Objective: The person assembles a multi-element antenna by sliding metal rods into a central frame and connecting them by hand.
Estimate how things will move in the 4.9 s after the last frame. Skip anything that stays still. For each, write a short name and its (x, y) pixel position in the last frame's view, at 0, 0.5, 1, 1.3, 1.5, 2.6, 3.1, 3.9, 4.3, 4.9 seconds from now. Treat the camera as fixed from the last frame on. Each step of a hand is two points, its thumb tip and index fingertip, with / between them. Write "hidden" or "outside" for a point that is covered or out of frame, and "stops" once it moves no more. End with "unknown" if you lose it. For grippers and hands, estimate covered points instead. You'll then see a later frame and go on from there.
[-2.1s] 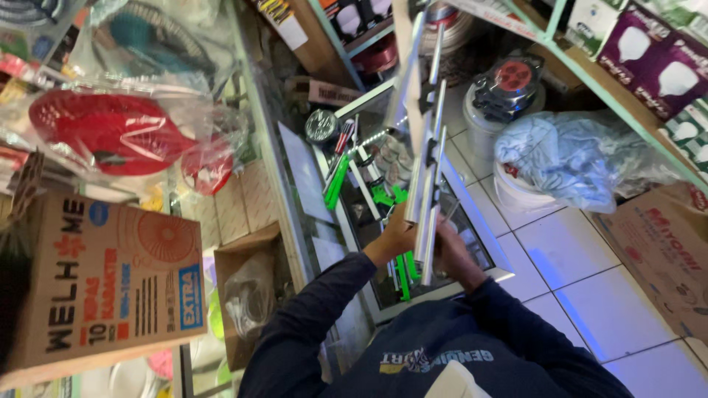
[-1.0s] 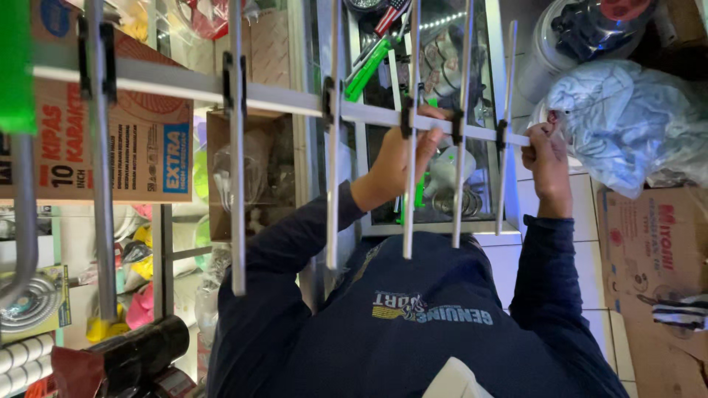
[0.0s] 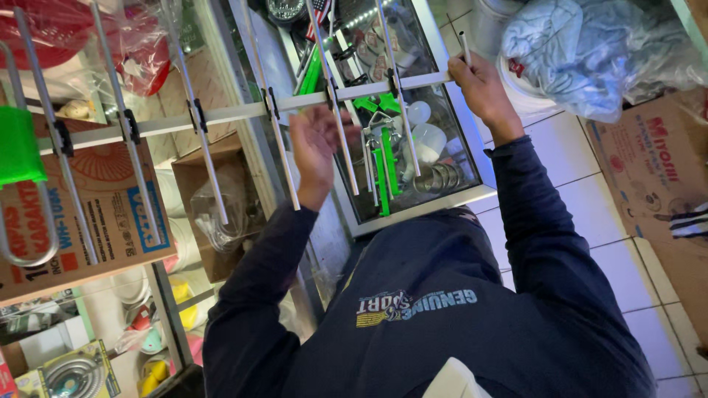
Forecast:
multi-element antenna with green box: (249, 111) (252, 108) (268, 98) (267, 95) (265, 99) (259, 104) (259, 104) (261, 110) stops
metal rod with green cap: (465, 50) (470, 52) (496, 57) (492, 118) (492, 128) (481, 126) (484, 127) (468, 125) (461, 116) (455, 106)
left hand: (297, 116)/(329, 111) (456, 210)/(449, 189) (448, 71)/(451, 71) (461, 74)/(444, 66) (457, 74)/(440, 66) (451, 72)/(434, 69) (449, 74)/(433, 68) (448, 80)/(435, 75) (449, 82)/(430, 79) (447, 79)/(429, 76)
right hand: (453, 62)/(454, 77) (456, 60)/(455, 75) (491, 66)/(482, 59) (486, 123)/(501, 93) (475, 128)/(487, 97) (473, 118)/(479, 93) (468, 115)/(473, 100) (462, 109)/(454, 102) (464, 102)/(457, 87) (458, 101)/(450, 86)

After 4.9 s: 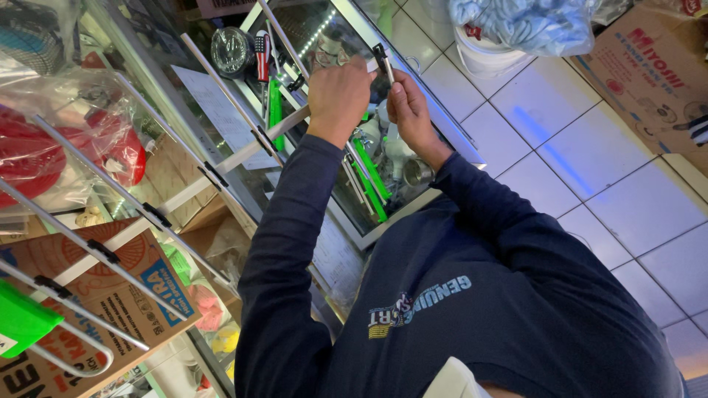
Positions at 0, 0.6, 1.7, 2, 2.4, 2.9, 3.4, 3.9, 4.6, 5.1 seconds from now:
multi-element antenna with green box: (214, 175) (216, 176) (216, 175) (211, 177) (208, 179) (208, 179) (209, 179) (204, 176) (209, 178) (211, 195)
metal rod with green cap: (396, 91) (391, 86) (410, 106) (407, 106) (406, 107) (404, 104) (398, 91) (398, 92) (390, 75) hidden
left hand: (374, 72)/(357, 76) (376, 77)/(358, 81) (375, 76)/(357, 79) (368, 72)/(352, 77) (367, 72)/(349, 76) (367, 71)/(349, 74) (368, 71)/(350, 75) (366, 70)/(350, 75) (367, 62)/(353, 66) (386, 91)/(385, 93)
right hand: (396, 85)/(384, 73) (396, 84)/(374, 95) (405, 106)/(398, 82) (401, 105)/(395, 79) (399, 102)/(396, 77) (398, 98)/(396, 78) (390, 85)/(394, 81) (397, 89)/(385, 95) (400, 58)/(402, 40) (385, 93)/(385, 82)

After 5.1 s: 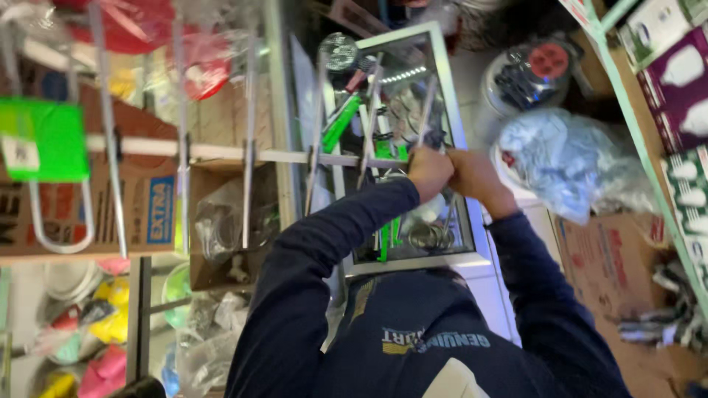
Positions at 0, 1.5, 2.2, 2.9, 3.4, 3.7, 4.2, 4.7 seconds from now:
multi-element antenna with green box: (250, 155) (442, 54) (487, 107) (437, 146) (426, 154) (419, 170) stops
metal rod with green cap: hidden (428, 221) (391, 204) (397, 200) (397, 207) (392, 204) (400, 196) (406, 194)
left hand: (438, 173)/(436, 173) (396, 264)/(385, 256) (434, 138)/(458, 162) (427, 143)/(442, 160) (419, 151)/(437, 165) (417, 156)/(429, 166) stops
right hand: (443, 174)/(448, 167) (450, 184)/(457, 191) (426, 188)/(427, 198) (425, 186)/(424, 199) (425, 188)/(426, 196) (429, 187)/(428, 194) (369, 219)/(369, 194) (370, 201)/(374, 193)

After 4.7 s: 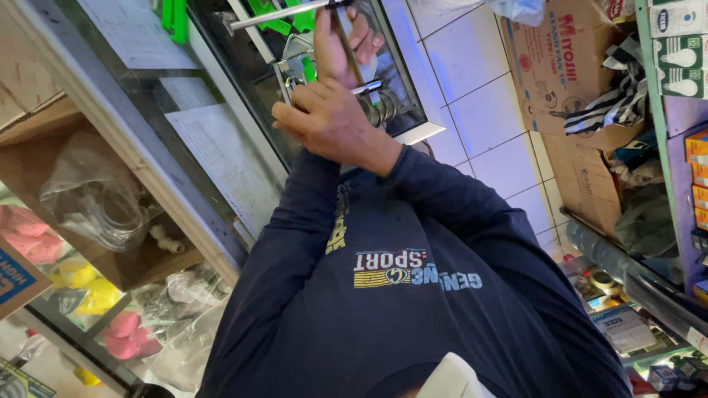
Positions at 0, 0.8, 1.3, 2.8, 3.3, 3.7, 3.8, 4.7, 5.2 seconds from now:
multi-element antenna with green box: (337, 22) (356, 15) (349, 15) (318, 42) outside (536, 162) (544, 178) (682, 200) hidden
metal rod with green cap: (332, 96) (354, 83) (360, 80) (280, 52) outside hidden hidden hidden hidden
left hand: (323, 1)/(349, 17) (337, 9)/(362, 33) (336, 17)/(357, 36) (339, 18)/(283, 2) outside unknown
right hand: (279, 126)/(281, 113) (300, 91)/(313, 94) (312, 95)/(325, 91) (237, 3)/outside unknown

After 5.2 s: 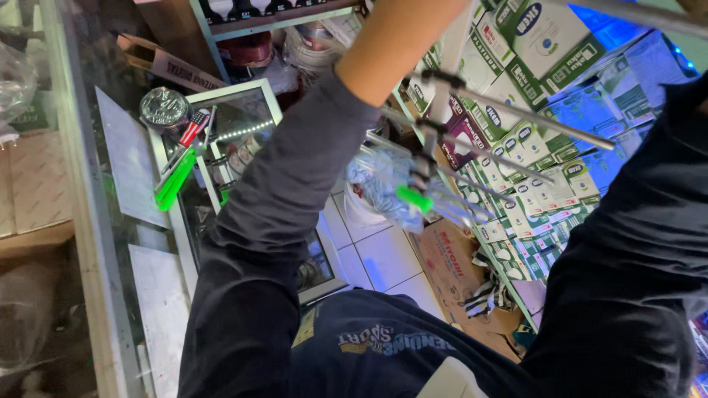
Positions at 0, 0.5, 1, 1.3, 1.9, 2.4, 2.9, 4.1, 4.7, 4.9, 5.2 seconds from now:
multi-element antenna with green box: (343, 118) (296, 26) (280, 98) (279, 121) (283, 122) (278, 120) (279, 122) (272, 130) (324, 118) (318, 118) (315, 119)
metal rod with green cap: (631, 13) outside outside (554, 4) (544, 20) (539, 5) outside outside outside outside outside
right hand: (624, 34)/(637, 23) (655, 21)/(675, 8) (587, 15)/(591, 15) (566, 12)/(534, 32) (554, 34)/(529, 43) (551, 37)/(546, 35) (556, 34)/(519, 50) (540, 48)/(528, 31) (520, 37)/(534, 21) (527, 45)/(511, 28) (553, 47)/(511, 33)

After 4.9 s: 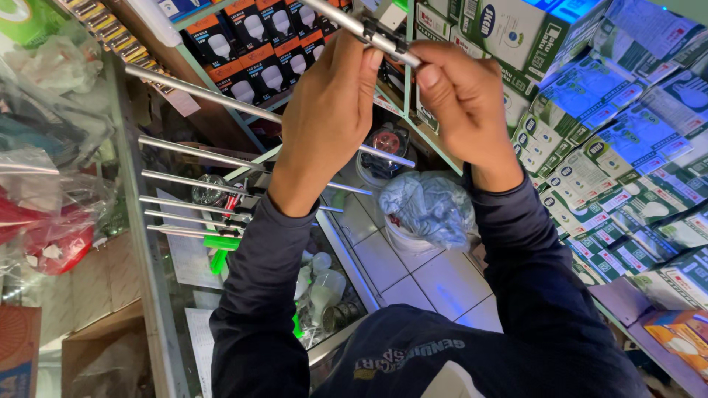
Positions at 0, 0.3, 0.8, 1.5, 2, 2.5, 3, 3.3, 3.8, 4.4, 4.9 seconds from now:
multi-element antenna with green box: (260, 190) (258, 191) (244, 189) (236, 194) (226, 180) (313, 183) (301, 217) (299, 238) (305, 269) (307, 289) (287, 294)
metal rod with green cap: (352, 24) (356, 30) (350, 19) (352, 37) (444, 38) (513, 207) (357, 322) (362, 345) (332, 360) (308, 351) (272, 328)
left hand: (377, 53)/(369, 33) (378, 56)/(370, 36) (340, 31)/(330, 19) (350, 50)/(338, 32) (390, 54)/(390, 29) (493, 237)/(490, 215) (373, 295)/(370, 292) (308, 320)/(309, 307) (331, 367)/(318, 362) (314, 349)/(319, 354) (265, 337)/(273, 344)
right hand: (420, 69)/(408, 58) (444, 61)/(412, 60) (452, 65)/(450, 19) (384, 57)/(385, 53) (495, 25)/outside (378, 195)/(349, 149) (328, 243)/(320, 226) (317, 266)/(312, 248) (306, 279)/(304, 262) (317, 307)/(310, 297) (309, 301)/(304, 293)

